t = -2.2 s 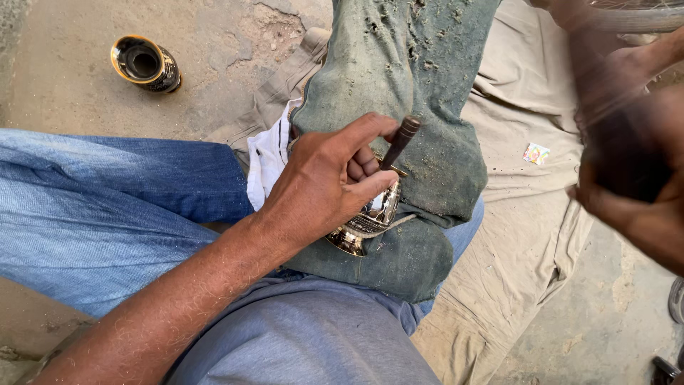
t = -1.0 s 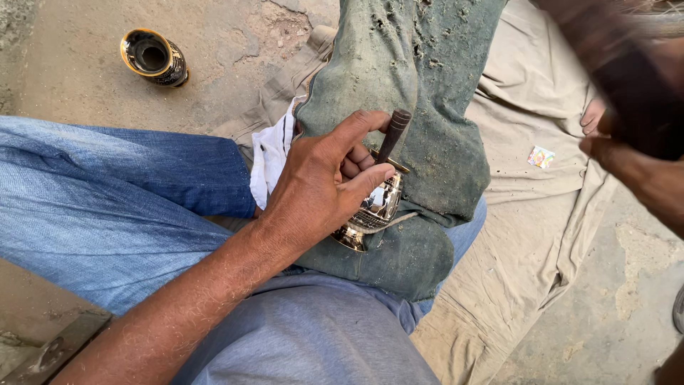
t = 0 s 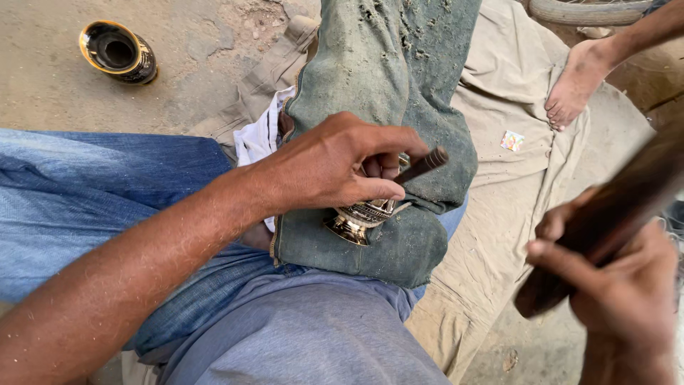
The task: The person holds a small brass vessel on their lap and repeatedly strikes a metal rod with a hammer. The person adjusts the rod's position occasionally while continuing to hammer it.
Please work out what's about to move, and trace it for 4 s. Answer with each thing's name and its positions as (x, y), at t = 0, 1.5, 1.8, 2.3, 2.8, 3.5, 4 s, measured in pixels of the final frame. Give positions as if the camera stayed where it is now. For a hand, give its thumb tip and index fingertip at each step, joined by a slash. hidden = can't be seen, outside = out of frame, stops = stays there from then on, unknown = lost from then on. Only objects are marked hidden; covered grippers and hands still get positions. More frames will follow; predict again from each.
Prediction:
dark metal chisel rod: (421, 167) (441, 178) (439, 179) (427, 182) (426, 184) (406, 134) (404, 137)
wooden mallet stick: (607, 219) (658, 218) (570, 231) (538, 207) (627, 205) (597, 198) (609, 228)
left hand: (402, 200)/(427, 158) (417, 210)/(451, 167) (410, 209)/(446, 164) (404, 209)/(440, 163) (404, 210)/(440, 165) (406, 170)/(422, 126) (392, 171)/(402, 130)
right hand: (533, 249)/(565, 215) (555, 261)/(586, 255) (543, 259)/(573, 254) (539, 259)/(576, 254) (539, 249)/(563, 247) (529, 249)/(554, 242) (556, 231)/(595, 194)

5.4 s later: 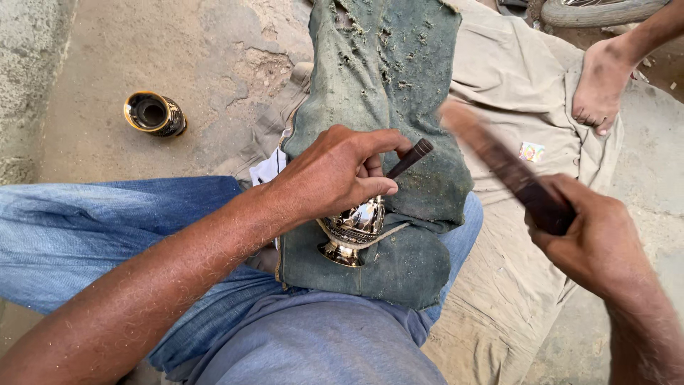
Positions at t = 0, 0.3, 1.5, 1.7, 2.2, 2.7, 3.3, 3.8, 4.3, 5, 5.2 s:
dark metal chisel rod: (408, 160) (410, 159) (409, 156) (407, 158) (362, 154) (378, 162) (397, 161) (409, 174) (399, 150) (369, 162) (379, 176)
wooden mallet stick: (508, 169) (548, 144) (607, 118) (549, 125) (643, 113) (569, 78) (645, 176) (545, 149) (551, 136) outside (529, 153)
left hand: (393, 194)/(411, 151) (393, 192)/(411, 150) (392, 190)/(407, 147) (395, 190)/(408, 142) (377, 182)/(358, 168) (381, 197)/(374, 163) (395, 196)/(396, 150) (401, 206)/(412, 156) (392, 187)/(401, 148) (379, 196)/(368, 153) (385, 204)/(377, 161)
right hand: (528, 228)/(532, 207) (533, 222)/(544, 195) (547, 202)/(563, 175) (548, 206)/(554, 167) (573, 185)/(588, 169) (565, 145)/(565, 120) (578, 184)/(591, 189) (576, 198)/(598, 187) (570, 201)/(584, 183) (632, 143)/(640, 147) (602, 158)/(609, 149)

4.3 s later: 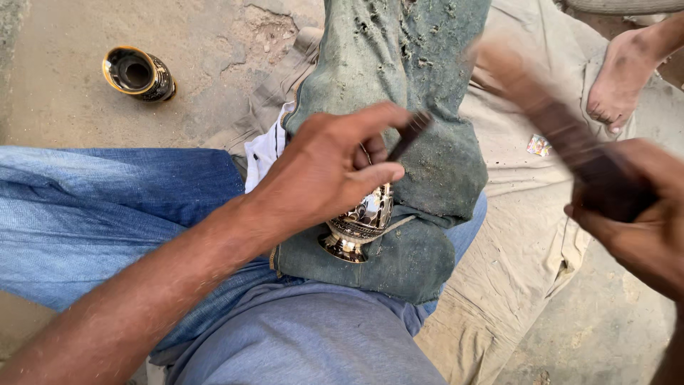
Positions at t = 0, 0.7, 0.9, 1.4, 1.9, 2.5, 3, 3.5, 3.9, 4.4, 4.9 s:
dark metal chisel rod: (408, 136) (375, 146) (385, 162) (413, 168) (411, 170) (434, 183) (455, 211) (404, 132) (352, 203) (327, 175) (414, 183)
wooden mallet stick: (564, 130) outside (537, 146) (544, 163) (673, 283) outside (621, 272) (563, 265) (430, 203) (439, 215) (592, 252)
small engraved brass vessel: (361, 217) (361, 217) (361, 217) (361, 217) (361, 217) (361, 217) (361, 217) (361, 217) (358, 210) (361, 209) (350, 235)
left hand: (397, 175)/(409, 134) (382, 183)/(374, 137) (388, 192)/(384, 146) (402, 200)/(413, 157) (397, 208)/(418, 155) (415, 215)/(445, 168) (423, 233)/(460, 202) (379, 179)/(401, 123) (347, 222)/(348, 192) (326, 199)/(328, 167) (392, 214)/(419, 171)
right hand: (575, 200)/(592, 182) (643, 144)/(651, 148) (612, 158)/(620, 149) (580, 215)/(589, 177) (658, 228)/outside (607, 284)/(660, 260) (563, 311)/(593, 303) (486, 286)/(500, 281) (392, 234)/(402, 205) (398, 252)/(410, 229) (485, 293)/(539, 252)

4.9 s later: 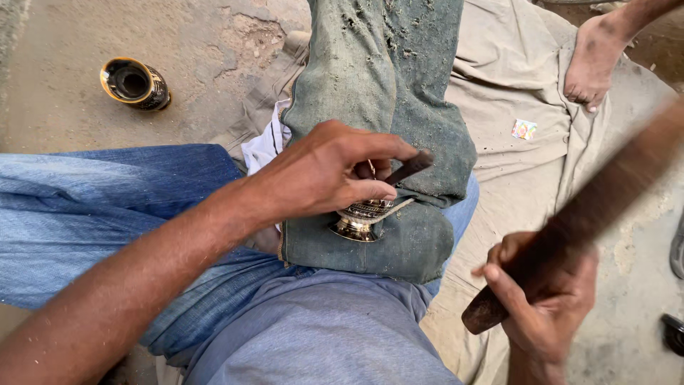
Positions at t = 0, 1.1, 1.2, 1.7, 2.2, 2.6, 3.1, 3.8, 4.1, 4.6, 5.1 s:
dark metal chisel rod: (409, 169) (437, 225) (441, 195) (442, 206) (440, 206) (438, 199) (439, 192) (439, 188) (440, 186) (431, 185) (414, 163)
wooden mallet stick: (582, 219) (511, 294) (603, 314) (598, 252) (535, 255) (578, 236) (539, 232) (672, 238) (679, 230) (549, 221) (598, 172)
left hand: (391, 201)/(413, 157) (412, 239)/(452, 215) (414, 229)/(452, 197) (414, 228)/(458, 196) (414, 228)/(458, 194) (414, 225)/(459, 188) (412, 219)/(448, 182) (412, 214)/(447, 175) (413, 215)/(445, 174) (408, 211)/(442, 169) (399, 195)/(408, 157)
right hand: (487, 271)/(534, 225) (485, 326)/(510, 316) (502, 314)/(528, 302) (532, 287)/(548, 271) (537, 285)/(550, 265) (550, 280)/(568, 255) (551, 275)/(564, 240) (577, 250)/(604, 223) (575, 256)/(591, 238) (574, 255)/(591, 225) (535, 238)/(555, 212)

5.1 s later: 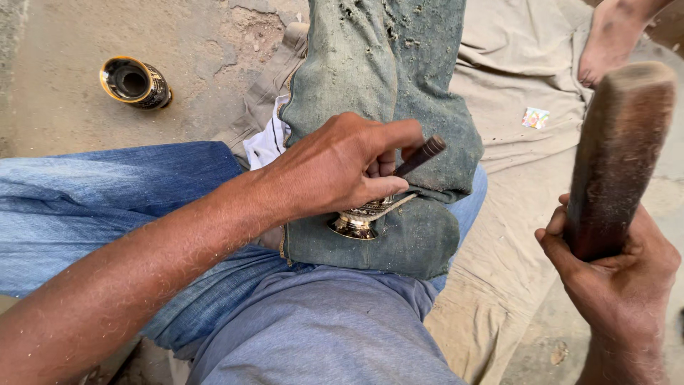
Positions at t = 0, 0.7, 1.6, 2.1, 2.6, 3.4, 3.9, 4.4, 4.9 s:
dark metal chisel rod: (419, 157) (409, 168) (415, 170) (418, 172) (420, 174) (427, 179) (423, 182) (422, 184) (415, 149)
wooden mallet stick: (615, 163) (492, 189) (499, 191) (581, 180) (510, 205) (555, 204) (532, 203) (589, 231) (511, 225)
left hand: (404, 191)/(413, 151) (392, 196)/(411, 154) (396, 197)/(421, 157) (398, 198)/(423, 160) (397, 194)/(425, 163) (404, 200)/(434, 167) (404, 204)/(431, 174) (403, 206)/(428, 173) (403, 182)/(422, 143)
right hand: (545, 232)/(567, 205) (523, 229)/(529, 199) (522, 231)/(535, 212) (520, 230)/(537, 210) (525, 236)/(538, 220) (541, 240)/(549, 218) (535, 252)/(553, 241) (511, 266)/(534, 255) (459, 254)/(474, 245)

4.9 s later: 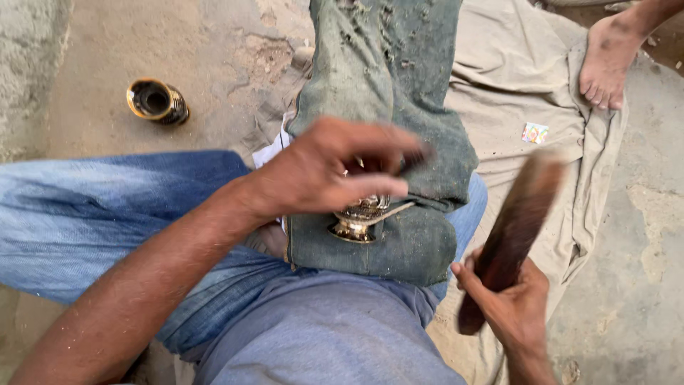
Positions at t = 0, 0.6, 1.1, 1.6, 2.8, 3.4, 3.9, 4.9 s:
dark metal chisel rod: (411, 160) (376, 111) (343, 146) stops
wooden mallet stick: (513, 237) (448, 203) (536, 92) (476, 37) (442, 91) (452, 105) (462, 65) (593, 49)
left hand: (401, 192)/(418, 155) (395, 133)/(390, 106) (370, 166)/(343, 162) (366, 166)/(347, 156) (363, 169)/(353, 147) (361, 171)/(353, 151) stops
right hand: (462, 266)/(476, 258) (412, 244)/(418, 214) (557, 140)/(557, 109) (535, 84)/(512, 46) (504, 116)/(474, 62) (510, 121)/(481, 77) (518, 112)/(512, 77) (553, 110)/(557, 80)

